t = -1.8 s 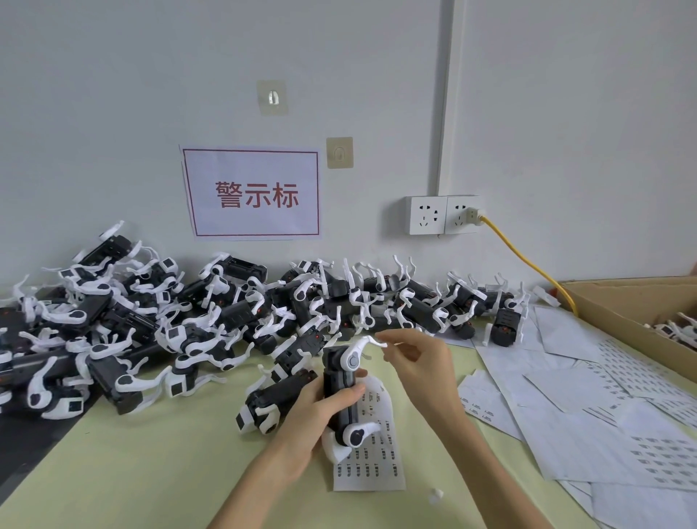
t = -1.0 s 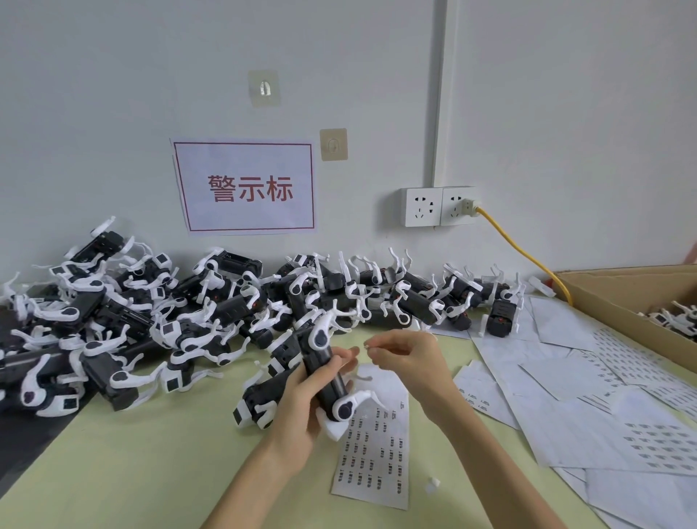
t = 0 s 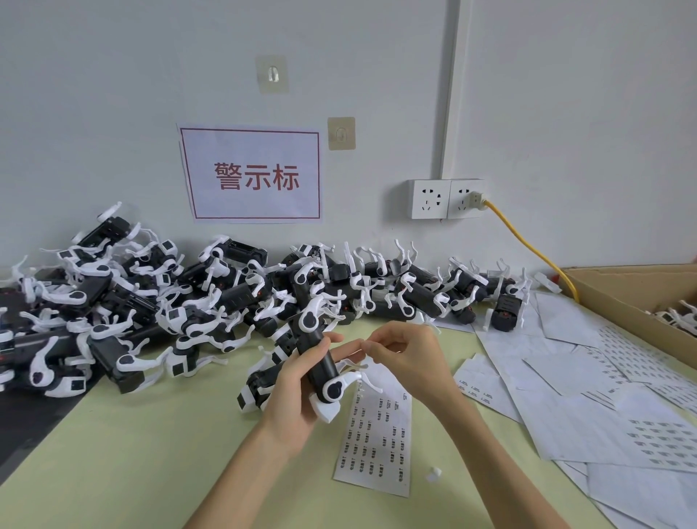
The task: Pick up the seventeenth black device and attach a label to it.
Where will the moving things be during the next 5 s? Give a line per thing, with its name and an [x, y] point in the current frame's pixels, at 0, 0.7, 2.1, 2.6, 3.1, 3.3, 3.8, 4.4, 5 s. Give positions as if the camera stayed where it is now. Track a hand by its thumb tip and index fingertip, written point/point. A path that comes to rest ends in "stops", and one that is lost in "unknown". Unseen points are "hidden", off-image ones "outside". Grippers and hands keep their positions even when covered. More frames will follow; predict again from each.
black device with white legs: [320, 363] [330, 369] [330, 365] [328, 365] [327, 363] [329, 364] [337, 371] [340, 377] [340, 378]
small white label: [363, 346] hidden hidden hidden hidden hidden hidden [348, 357] [347, 356]
left hand: [335, 339]/[342, 335] [367, 374]/[365, 358] [371, 374]/[355, 351] [370, 374]/[352, 353] [366, 372]/[350, 352] [363, 374]/[355, 357] [368, 377]/[366, 352] [370, 392]/[371, 364] [369, 391]/[369, 380]
right hand: [364, 345]/[368, 353] [351, 350]/[352, 356] [341, 350]/[345, 360] [343, 350]/[344, 360] [342, 351]/[344, 360] [337, 349]/[348, 359] [331, 353]/[341, 350] [342, 358]/[363, 361] [347, 351]/[373, 358]

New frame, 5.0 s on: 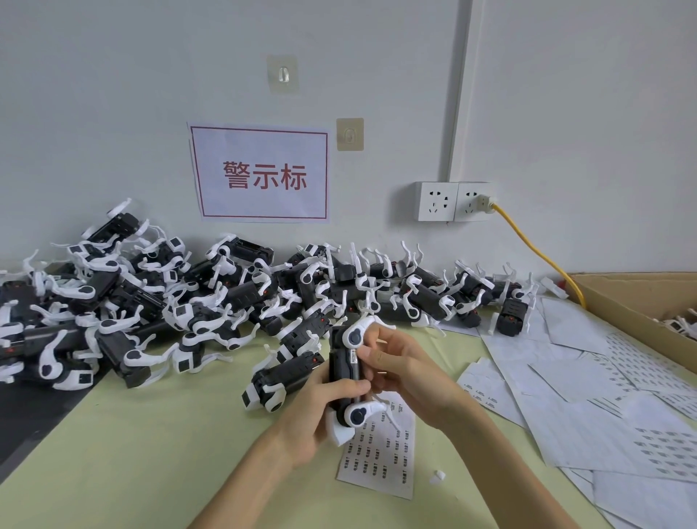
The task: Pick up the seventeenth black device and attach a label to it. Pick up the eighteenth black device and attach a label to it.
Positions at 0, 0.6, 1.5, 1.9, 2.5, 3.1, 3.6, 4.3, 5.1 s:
black device with white legs: [345, 378] [361, 399] [418, 318] hidden hidden hidden hidden hidden hidden
black device with white legs: [283, 376] [283, 376] [283, 376] [283, 376] [299, 364] [329, 342] [329, 338] [335, 323] [339, 326]
small white label: [353, 357] [376, 381] hidden hidden hidden hidden hidden hidden hidden
left hand: [375, 393]/[375, 381] [389, 403]/[390, 409] [326, 356]/[338, 361] [335, 369]/[347, 371] [291, 348]/[298, 341] [266, 322]/[276, 319] [296, 318]/[307, 327] [323, 333]/[335, 333] [330, 330]/[356, 330]
right hand: [353, 351]/[379, 359] [370, 338]/[349, 349] [451, 302]/[425, 313] [553, 309]/[516, 297] [334, 380]/[331, 351] [380, 327]/[379, 329] [370, 328]/[370, 304] [370, 324]/[366, 307] [356, 334]/[350, 310]

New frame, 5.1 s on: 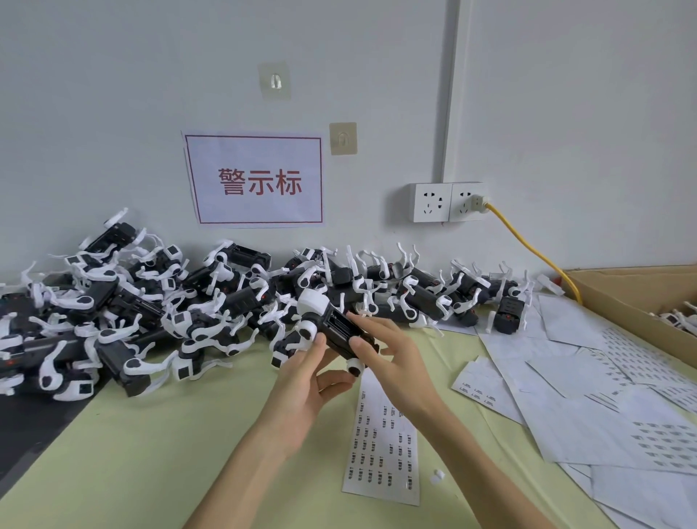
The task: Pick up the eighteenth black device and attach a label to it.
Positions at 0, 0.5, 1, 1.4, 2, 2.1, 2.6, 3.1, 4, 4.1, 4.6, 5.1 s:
black device with white legs: [335, 329] [344, 344] [314, 331] [312, 325] [294, 353] [308, 357] [322, 359] [317, 359] [326, 361] [327, 362] [309, 354] [307, 353]
white label sheet: [383, 433] [383, 433] [383, 433] [383, 433] [367, 426] [363, 404] [368, 388] [355, 395] [349, 411] [350, 412] [336, 399] [332, 407]
small white label: hidden hidden hidden hidden hidden hidden hidden hidden hidden hidden [370, 338] [355, 345]
left hand: [327, 333]/[354, 333] [346, 349]/[360, 349] [312, 334]/[327, 339] [315, 334]/[329, 330] [305, 331]/[321, 337] [331, 339]/[343, 353] [344, 350]/[361, 351] [340, 349]/[352, 354] [349, 361]/[350, 369] [351, 361]/[350, 370] [332, 351]/[330, 362] [328, 340]/[344, 348]
right hand: [353, 336]/[346, 313] [354, 341]/[345, 321] [333, 361]/[342, 314] [351, 365]/[367, 305] [400, 342]/[391, 322] [408, 329]/[406, 314] [411, 321]/[394, 313] [407, 323]/[394, 297] [358, 354]/[354, 358] [359, 353]/[354, 357] [378, 347]/[366, 332] [358, 349]/[353, 329]

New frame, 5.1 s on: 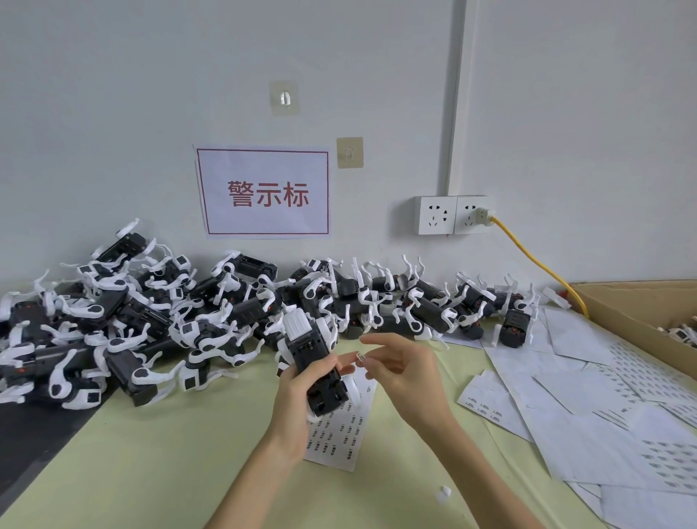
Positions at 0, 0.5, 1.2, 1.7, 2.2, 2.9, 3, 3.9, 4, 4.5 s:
black device with white legs: [314, 365] [315, 364] [303, 355] [331, 333] [349, 347] [336, 368] stops
left hand: [335, 353]/[350, 361] [338, 356]/[351, 365] [290, 333]/[327, 333] [333, 355]/[360, 349] [284, 337]/[300, 335] [349, 369]/[349, 350] [353, 373]/[354, 355] [358, 375]/[353, 358] [359, 375]/[353, 358] [365, 376]/[352, 356]
right hand: [364, 361]/[359, 342] [366, 363]/[362, 362] [345, 365]/[357, 339] [346, 360]/[391, 306] [374, 337]/[405, 309] [362, 349]/[362, 352] [352, 359]/[354, 365] [360, 355]/[359, 364] stops

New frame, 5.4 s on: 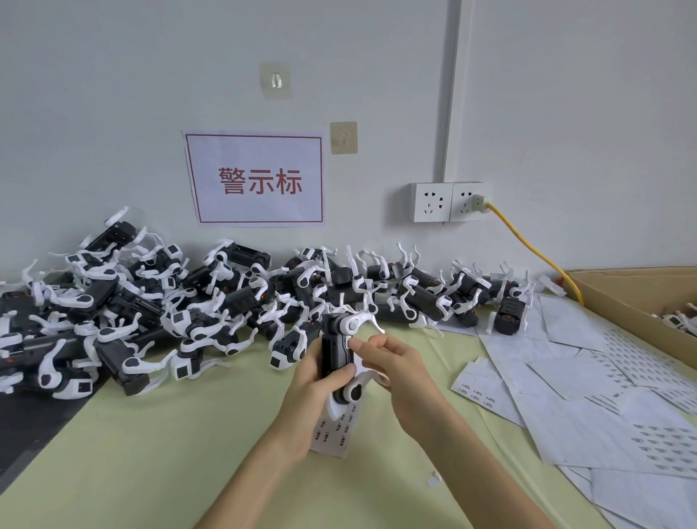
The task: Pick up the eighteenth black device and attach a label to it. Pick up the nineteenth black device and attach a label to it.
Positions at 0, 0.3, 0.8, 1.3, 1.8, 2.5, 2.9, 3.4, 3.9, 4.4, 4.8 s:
black device with white legs: [338, 361] [343, 372] [338, 377] [327, 378] [333, 375] [361, 375] [353, 341] [357, 337] hidden hidden hidden
small white label: [351, 347] [348, 351] hidden hidden hidden [366, 349] [367, 326] hidden hidden hidden hidden
left hand: [357, 369]/[359, 348] [355, 373]/[371, 357] [337, 348]/[360, 365] [327, 348]/[351, 364] [342, 349]/[362, 366] [367, 375]/[383, 373] [331, 337]/[355, 346] [275, 328]/[312, 336] [299, 363]/[277, 329] [306, 372]/[291, 364] [301, 350]/[280, 348]
right hand: [349, 344]/[370, 356] [405, 335]/[404, 332] [397, 333]/[396, 330] [392, 338]/[389, 338] [372, 323]/[358, 316] [381, 317]/[368, 338] [392, 321]/[380, 318] [391, 335]/[375, 335] [520, 306]/[493, 293] [447, 312]/[431, 312] [399, 334]/[390, 337]

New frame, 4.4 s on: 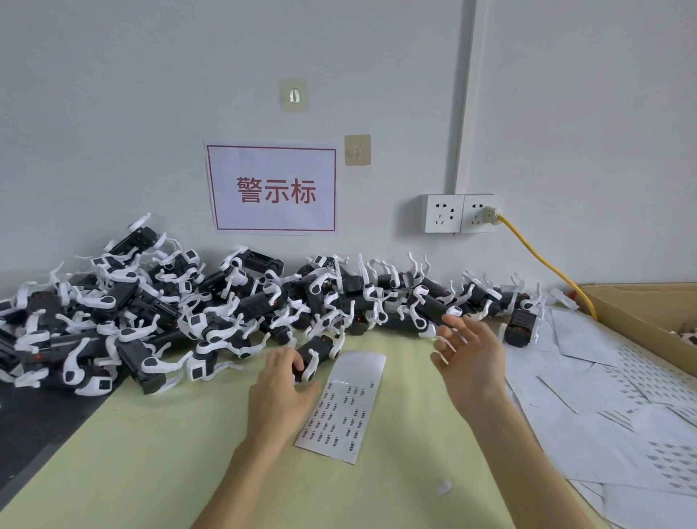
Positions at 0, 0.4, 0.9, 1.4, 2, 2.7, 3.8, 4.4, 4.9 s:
black device with white legs: [315, 352] [315, 351] [345, 367] [372, 335] [357, 358] [332, 345] [405, 332] [389, 347] [388, 345]
white label sheet: [343, 406] [343, 406] [343, 406] [343, 406] [343, 406] [343, 406] [338, 393] [341, 379] [339, 407]
left hand: [316, 378]/[303, 369] [312, 355]/[292, 353] [321, 333]/[339, 344] [326, 341]/[319, 341] [346, 349]/[353, 347] [298, 330]/[325, 344] [318, 371]/[322, 355] [327, 355]/[332, 355] [346, 341]/[341, 373]
right hand: [457, 321]/[441, 321] [409, 343]/[400, 344] [354, 396]/[353, 341] [377, 351]/[380, 344] [373, 364]/[344, 334] [348, 358]/[344, 330] [391, 350]/[404, 335] [378, 348]/[374, 337] [332, 375]/[337, 359]

